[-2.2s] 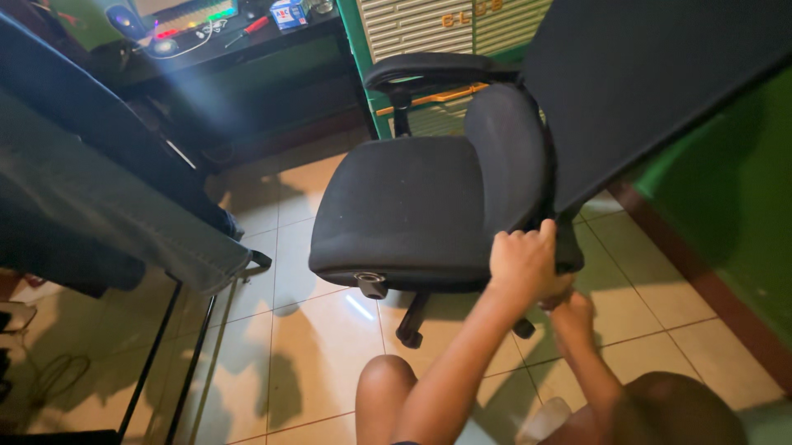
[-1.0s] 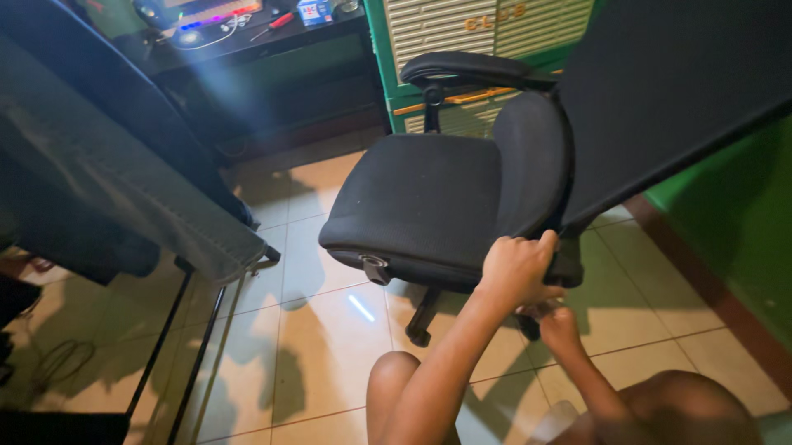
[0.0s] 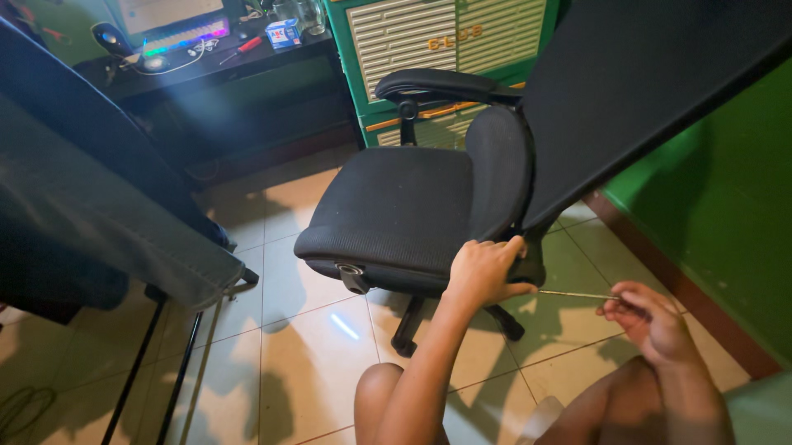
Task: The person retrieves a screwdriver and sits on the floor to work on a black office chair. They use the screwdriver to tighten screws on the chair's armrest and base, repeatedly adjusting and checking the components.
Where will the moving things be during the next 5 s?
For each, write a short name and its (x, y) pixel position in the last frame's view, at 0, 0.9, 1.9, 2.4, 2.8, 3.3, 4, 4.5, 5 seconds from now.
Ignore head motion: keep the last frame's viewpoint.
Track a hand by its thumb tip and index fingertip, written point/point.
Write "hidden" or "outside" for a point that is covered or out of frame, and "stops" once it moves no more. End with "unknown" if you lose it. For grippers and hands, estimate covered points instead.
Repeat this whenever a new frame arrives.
L-shaped metal hex key: (582, 295) hidden (502, 281) (503, 318) (529, 359) (523, 345) (529, 341) stops
left hand: (535, 293)/(515, 253) (508, 281)/(493, 256) (487, 258)/(481, 259) (494, 310)/(489, 307) (520, 328)/(517, 328) (521, 316)/(528, 321) stops
right hand: (632, 294)/(617, 289) (490, 241)/(483, 229) (527, 291)/(513, 298) (528, 305)/(517, 315) (545, 374)/(526, 366) (525, 354)/(513, 373) (531, 342)/(525, 362) stops

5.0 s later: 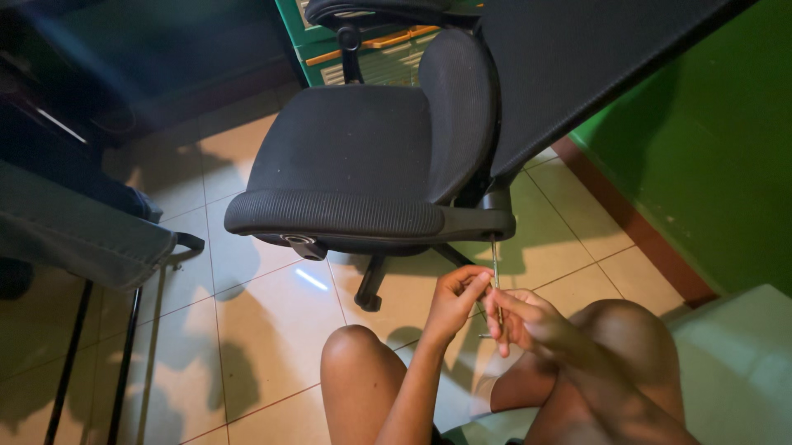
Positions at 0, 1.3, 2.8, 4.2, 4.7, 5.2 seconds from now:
left hand: (485, 276)/(492, 275) (491, 322)/(474, 335) (479, 320)/(508, 340) (498, 332)/(502, 356) (497, 328)/(511, 364) (515, 341)/(473, 349)
right hand: (499, 292)/(494, 314) (482, 293)/(484, 312) (494, 276)/(483, 287) (496, 280)/(486, 290) (507, 276)/(491, 280) (496, 280)/(481, 287)

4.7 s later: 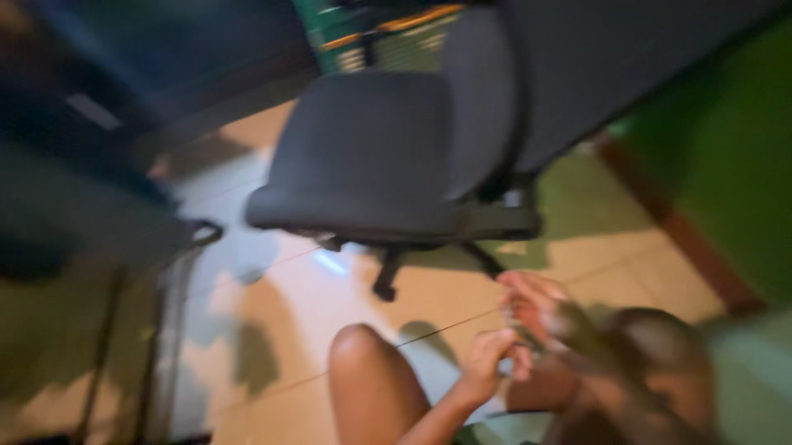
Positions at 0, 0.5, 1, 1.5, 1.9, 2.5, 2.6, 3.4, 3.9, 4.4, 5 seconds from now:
L-shaped metal hex key: (512, 309) (499, 297) (505, 298) (509, 294) (510, 294) (506, 292) (507, 291) (506, 292) (508, 298) stops
left hand: (507, 334)/(522, 370) (527, 350)/(483, 357) (499, 341)/(492, 358) (486, 333)/(518, 362) (513, 344)/(482, 357) (511, 335)/(485, 354) (511, 336)/(488, 352) (500, 321)/(514, 348) (531, 343)/(499, 352) (496, 330)/(524, 356) (516, 338)/(489, 353)

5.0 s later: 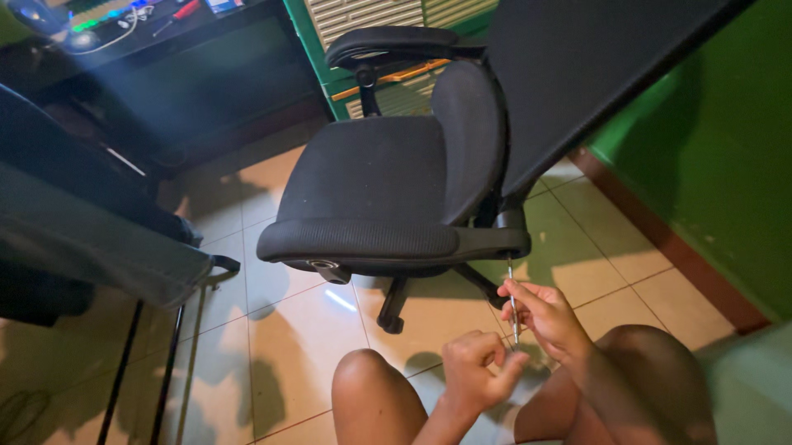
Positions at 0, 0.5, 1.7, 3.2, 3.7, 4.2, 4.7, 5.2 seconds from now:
left hand: (516, 349)/(491, 365) (518, 346)/(502, 364) (524, 349)/(500, 359) (505, 339)/(522, 368) (533, 359)/(498, 366) (500, 347)/(512, 364) (513, 344)/(520, 368) (524, 350)/(514, 367)

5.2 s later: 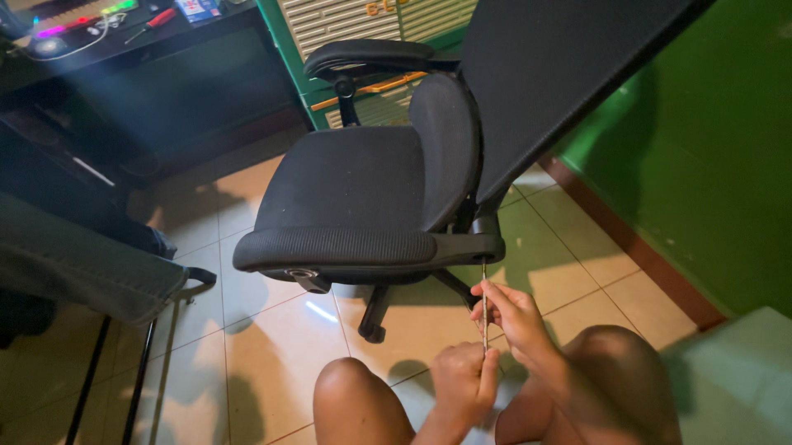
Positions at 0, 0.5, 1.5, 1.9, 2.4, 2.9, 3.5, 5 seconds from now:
left hand: (497, 354)/(488, 371) (497, 352)/(498, 363) (475, 348)/(515, 362) (488, 342)/(503, 363) (494, 341)/(503, 352) (491, 344)/(471, 363) (487, 342)/(504, 365) (511, 354)/(488, 362)
right hand: (489, 285)/(474, 295) (485, 284)/(476, 294) (495, 284)/(478, 287) (495, 283)/(482, 286) (504, 282)/(490, 283) (489, 282)/(477, 288) (497, 282)/(481, 285) (489, 283)/(483, 291)

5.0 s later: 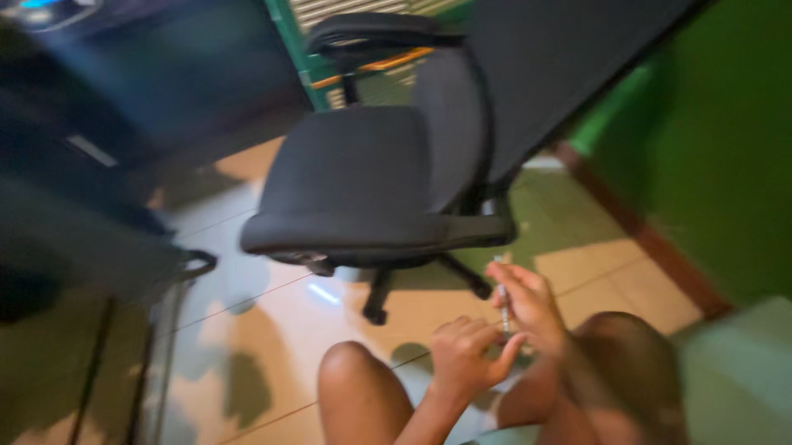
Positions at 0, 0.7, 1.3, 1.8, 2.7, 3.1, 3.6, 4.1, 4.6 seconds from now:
L-shaped metal hex key: (505, 303) (502, 291) (507, 299) (501, 293) (496, 292) stops
left hand: (520, 339)/(497, 346) (502, 320)/(526, 348) (526, 341)/(502, 350) (495, 328)/(516, 347) (509, 333)/(489, 344) (495, 332)/(514, 350) (490, 331)/(502, 349) (489, 342)/(487, 356) (490, 335)/(495, 348)

